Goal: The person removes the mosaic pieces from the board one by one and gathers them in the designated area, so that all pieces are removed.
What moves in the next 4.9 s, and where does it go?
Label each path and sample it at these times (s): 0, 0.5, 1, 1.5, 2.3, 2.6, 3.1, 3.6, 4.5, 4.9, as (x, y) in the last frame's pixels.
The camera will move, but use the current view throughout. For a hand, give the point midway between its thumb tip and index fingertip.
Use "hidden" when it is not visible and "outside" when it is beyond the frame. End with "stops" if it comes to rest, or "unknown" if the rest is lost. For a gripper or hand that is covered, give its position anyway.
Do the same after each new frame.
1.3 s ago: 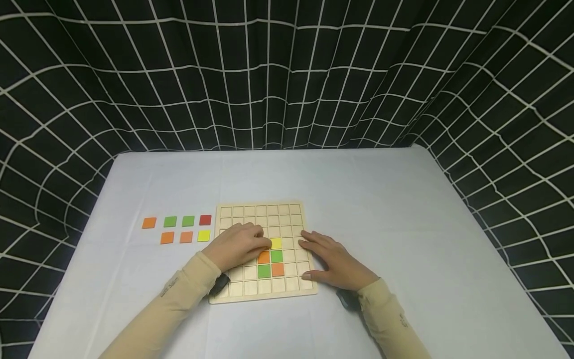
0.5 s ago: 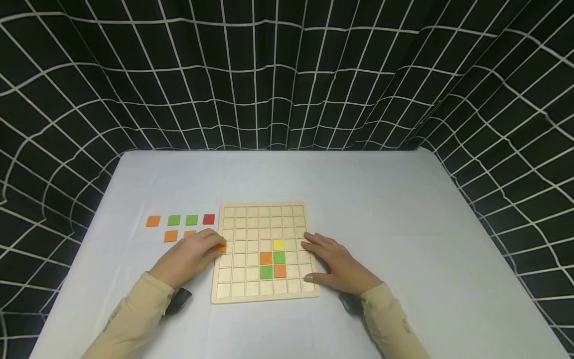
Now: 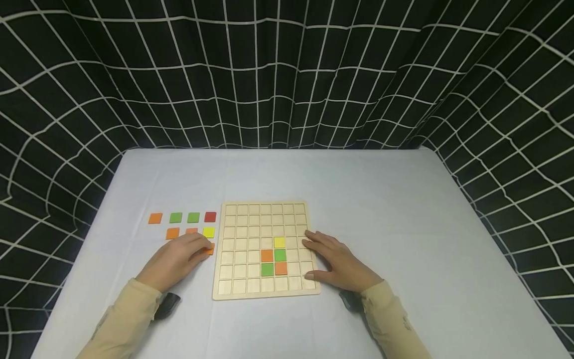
yellow square tile: (280, 242) (280, 242) (280, 242) hidden hidden (227, 243) (191, 251) stops
left hand: (215, 253) (216, 253) (275, 246) (293, 246) (279, 246) (234, 245) (199, 251) (198, 253) (270, 255) (279, 257)

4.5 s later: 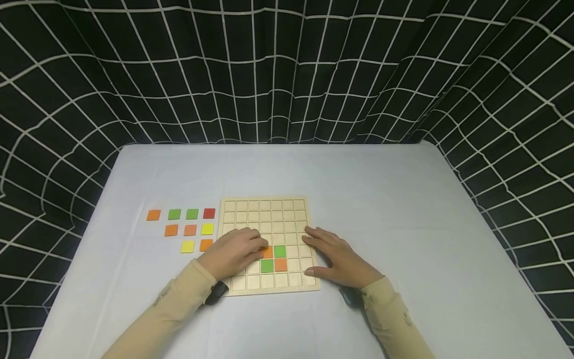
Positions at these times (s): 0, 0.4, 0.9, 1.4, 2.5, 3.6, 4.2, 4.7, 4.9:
orange square tile: (267, 252) (268, 254) (268, 254) (236, 243) (169, 247) stops
green square tile: (267, 265) (267, 265) (267, 265) (267, 265) (267, 265) (267, 266) (265, 264) (214, 263) (203, 262)
left hand: (269, 252) (278, 254) (278, 257) (247, 245) (176, 250) (273, 267) (270, 266) (219, 267) (208, 268)

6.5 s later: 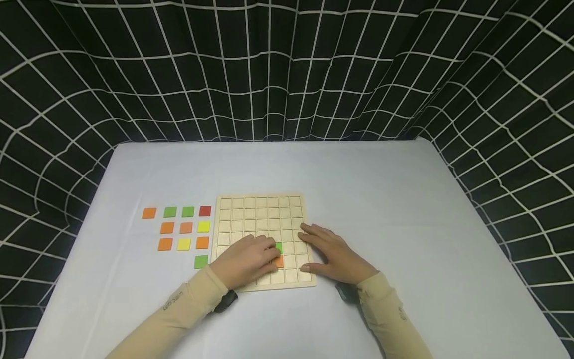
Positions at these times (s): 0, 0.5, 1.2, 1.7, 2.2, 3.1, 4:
orange square tile: (279, 262) (279, 263) (258, 256) (186, 257) (179, 262) stops
left hand: (283, 264) (286, 264) (265, 258) (191, 261) (184, 267) (273, 253) (283, 254)

